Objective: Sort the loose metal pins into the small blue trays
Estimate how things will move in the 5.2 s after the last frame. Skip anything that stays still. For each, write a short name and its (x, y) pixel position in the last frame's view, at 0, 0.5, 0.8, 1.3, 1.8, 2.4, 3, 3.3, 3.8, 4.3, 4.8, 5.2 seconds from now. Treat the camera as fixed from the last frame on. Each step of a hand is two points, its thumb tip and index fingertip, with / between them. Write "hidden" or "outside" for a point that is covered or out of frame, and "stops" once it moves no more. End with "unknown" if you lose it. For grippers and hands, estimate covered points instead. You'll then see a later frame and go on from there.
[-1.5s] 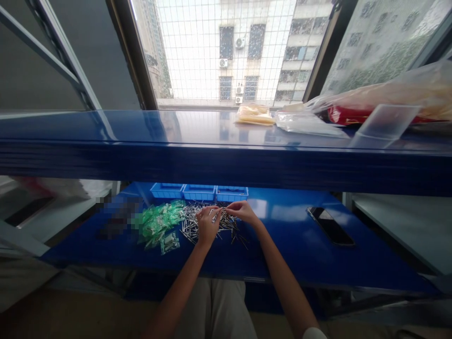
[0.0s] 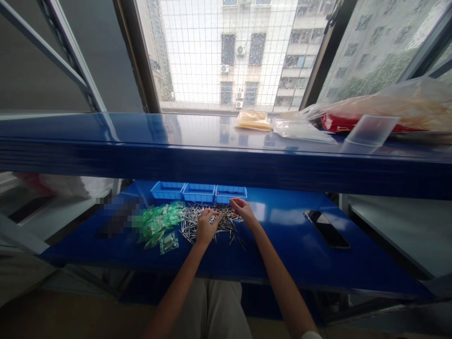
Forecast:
dark metal pin: hidden hidden hidden (234, 230) (226, 219) (222, 213) (225, 213) (223, 211) (223, 209) (235, 196) hidden hidden
left hand: (221, 215)/(220, 215) (226, 220)/(225, 221) (243, 253)/(245, 239) (236, 233)/(235, 231) (229, 221)/(227, 219) (224, 218)/(224, 213) (226, 219)/(226, 214) (222, 216)/(222, 215) (223, 216)/(223, 214) (223, 220)/(227, 216) (234, 228)/(233, 230) (234, 230)/(233, 236)
right hand: (230, 202)/(229, 203) (239, 196)/(239, 189) (243, 194)/(242, 191) (242, 195)/(240, 193) (228, 207)/(228, 207) (225, 215)/(223, 215) (226, 212)/(225, 213) (227, 211)/(226, 213) (227, 210)/(225, 211) (237, 197)/(235, 195) (242, 202)/(242, 208) (236, 206)/(240, 215)

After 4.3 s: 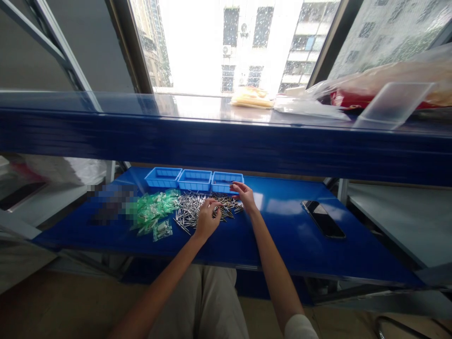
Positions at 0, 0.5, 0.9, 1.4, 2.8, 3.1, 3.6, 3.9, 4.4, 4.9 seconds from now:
left hand: (218, 208)/(222, 205) (229, 217)/(228, 219) (229, 219)/(228, 224) (227, 217)/(232, 216) (222, 212)/(225, 212) (221, 211)/(225, 211) (222, 208)/(221, 207) (220, 207)/(220, 207) (216, 204)/(217, 203) (219, 206)/(219, 207)
right hand: (233, 186)/(231, 184) (238, 191)/(238, 197) (233, 195)/(236, 204) (224, 204)/(227, 201) (226, 200)/(226, 200) (227, 197)/(226, 197) (223, 197)/(221, 195) (222, 198)/(221, 196) (221, 204)/(218, 202) (220, 206)/(217, 205)

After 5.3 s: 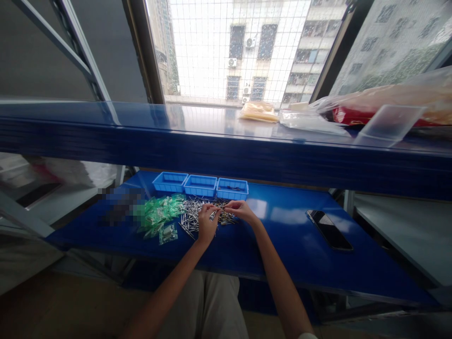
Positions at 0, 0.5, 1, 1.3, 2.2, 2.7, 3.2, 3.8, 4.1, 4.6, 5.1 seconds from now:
dark metal pin: (221, 208) (222, 209) (233, 196) hidden hidden hidden hidden hidden hidden hidden hidden
left hand: (221, 210)/(221, 210) (222, 210)/(221, 210) (219, 210)/(220, 206) (219, 212)/(220, 207) (224, 219)/(228, 213) (230, 230)/(235, 225) (227, 226)/(230, 217) (228, 226)/(231, 224) (229, 226)/(233, 224) (227, 220)/(231, 216) (226, 220)/(228, 222)
right hand: (225, 210)/(223, 210) (225, 211)/(223, 211) (234, 197)/(233, 196) (237, 195)/(236, 196) (243, 199)/(243, 201) (239, 212)/(238, 205) (238, 219)/(238, 210) (241, 220)/(241, 214) (244, 221)/(244, 216) (232, 227)/(235, 222) (225, 230)/(226, 225)

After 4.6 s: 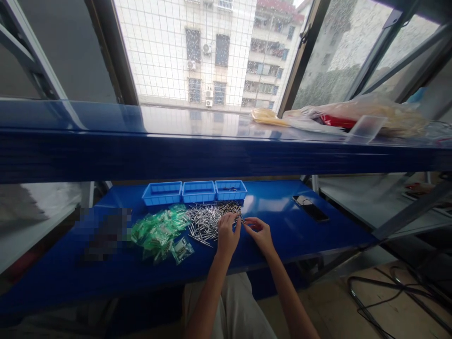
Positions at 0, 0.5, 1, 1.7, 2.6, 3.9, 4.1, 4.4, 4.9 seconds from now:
left hand: (239, 220)/(241, 215) (239, 220)/(240, 221) stops
right hand: (244, 225)/(244, 220) (239, 230)/(237, 225) (247, 223)/(245, 221) (247, 222)/(244, 219) (242, 225)/(239, 223) (240, 230)/(237, 228) (242, 226)/(239, 226) (247, 222)/(243, 222) (245, 223)/(242, 220)

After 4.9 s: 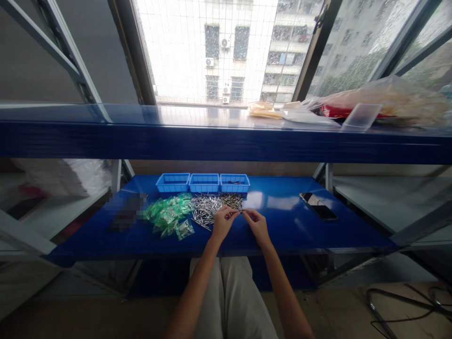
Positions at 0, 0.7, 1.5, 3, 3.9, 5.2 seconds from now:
left hand: (238, 213)/(238, 213) (240, 214)/(240, 214) (240, 217)/(244, 217) (241, 219)/(238, 227) (237, 219)/(238, 223) (224, 222)/(228, 214)
right hand: (243, 213)/(242, 211) (246, 211)/(244, 209) (243, 212)/(244, 213) (231, 207)/(232, 199) (235, 199)/(234, 200) (244, 217)/(243, 220)

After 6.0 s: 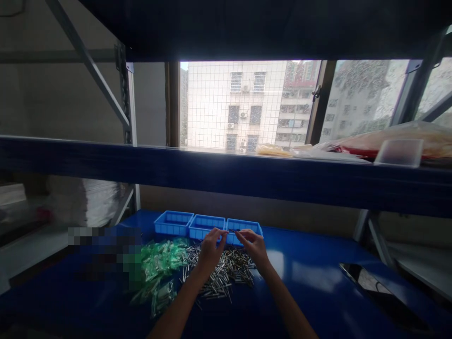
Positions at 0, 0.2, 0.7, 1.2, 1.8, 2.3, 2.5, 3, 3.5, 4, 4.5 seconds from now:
dark metal pin: (231, 233) (231, 232) (229, 237) (241, 233) (242, 235) hidden hidden hidden hidden hidden hidden
left hand: (227, 233)/(230, 233) (227, 239)/(229, 234) (230, 246)/(231, 247) (226, 244)/(228, 245) (222, 242)/(222, 248) (226, 248)/(225, 254) (228, 251)/(227, 257) (227, 248)/(227, 253) stops
right hand: (236, 233)/(236, 236) (234, 235)/(234, 238) (232, 238)/(229, 238) (242, 232)/(240, 233) (242, 236)/(241, 237) (234, 252)/(239, 250) (235, 251)/(238, 250) (240, 252)/(239, 243) (237, 243)/(238, 237) (236, 237)/(236, 233) (230, 242)/(231, 239)

